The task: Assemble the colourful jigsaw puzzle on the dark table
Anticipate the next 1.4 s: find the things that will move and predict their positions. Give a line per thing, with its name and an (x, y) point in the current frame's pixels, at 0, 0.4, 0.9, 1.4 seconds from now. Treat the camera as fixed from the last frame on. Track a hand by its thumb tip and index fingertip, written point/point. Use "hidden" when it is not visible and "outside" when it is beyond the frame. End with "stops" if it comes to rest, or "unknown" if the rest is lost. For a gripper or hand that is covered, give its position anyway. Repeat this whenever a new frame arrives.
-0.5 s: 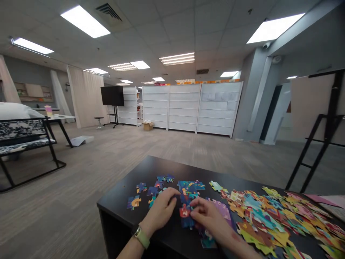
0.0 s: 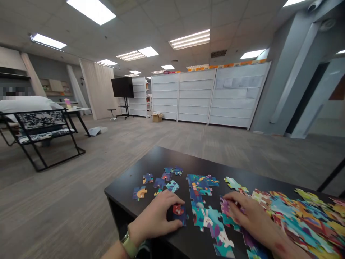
blue puzzle piece with red fox: (180, 212) (188, 215) (187, 213) (187, 211)
purple puzzle section: (231, 211) (231, 209) (239, 208) (239, 208)
left hand: (180, 225)/(186, 205) (190, 225)/(195, 217) (189, 222)/(195, 217) (188, 227)/(194, 204)
right hand: (228, 199)/(223, 199) (224, 207)/(218, 211) (217, 227)/(209, 222) (217, 227)/(209, 220)

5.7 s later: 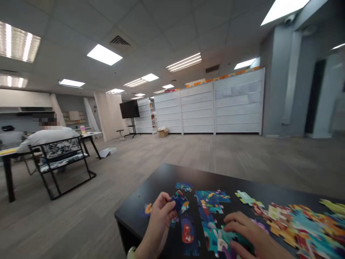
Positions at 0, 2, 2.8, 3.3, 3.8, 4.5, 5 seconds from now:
blue puzzle piece with orange lion: (148, 209) (145, 208) (169, 199) (222, 220) (174, 201) (176, 203) (180, 200)
teal multicoloured puzzle piece: (181, 204) (156, 212) stops
left hand: (175, 201)/(170, 203) (142, 217)/(147, 199) (169, 200)/(167, 191) (218, 220)/(215, 206) (171, 199)/(174, 198) (176, 205)/(175, 205) (177, 206)/(179, 203)

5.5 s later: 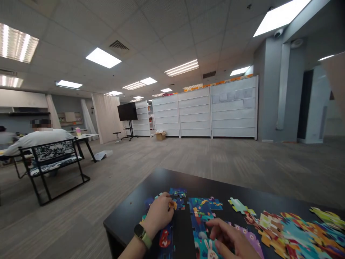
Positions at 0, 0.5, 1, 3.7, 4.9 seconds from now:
blue puzzle piece with orange lion: (174, 204) (174, 205) (175, 205) hidden (184, 205)
blue and purple puzzle piece: (181, 204) (181, 204) (181, 204) (188, 215) (185, 215)
left hand: (171, 207)/(175, 208) (172, 213)/(174, 213) (177, 216)/(177, 208) (185, 219)/(190, 216) outside/(170, 222)
right hand: (213, 242)/(205, 229) (214, 242)/(205, 231) (214, 243)/(205, 232) (215, 247)/(205, 237) (214, 234)/(207, 236)

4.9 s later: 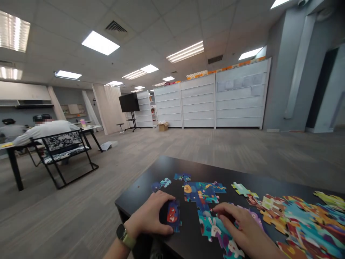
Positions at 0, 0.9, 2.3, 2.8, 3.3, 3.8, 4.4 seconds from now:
blue puzzle piece with red fox: (173, 215) (176, 192) (186, 205) (179, 207) stops
small dark blue puzzle piece: (156, 186) (156, 186) (156, 186) (155, 186) (156, 187) (167, 181) (181, 183)
left hand: (170, 235)/(176, 202) (177, 200)/(181, 185) (178, 212)/(181, 193) (155, 190)/(156, 177) (156, 182)/(157, 179) (169, 182)/(169, 174) (181, 184)/(181, 180)
right hand: (218, 212)/(212, 214) (217, 216)/(211, 217) (221, 224)/(212, 220) (218, 224)/(210, 222) (217, 223)/(209, 220) (218, 223)/(210, 222) (219, 224)/(210, 225)

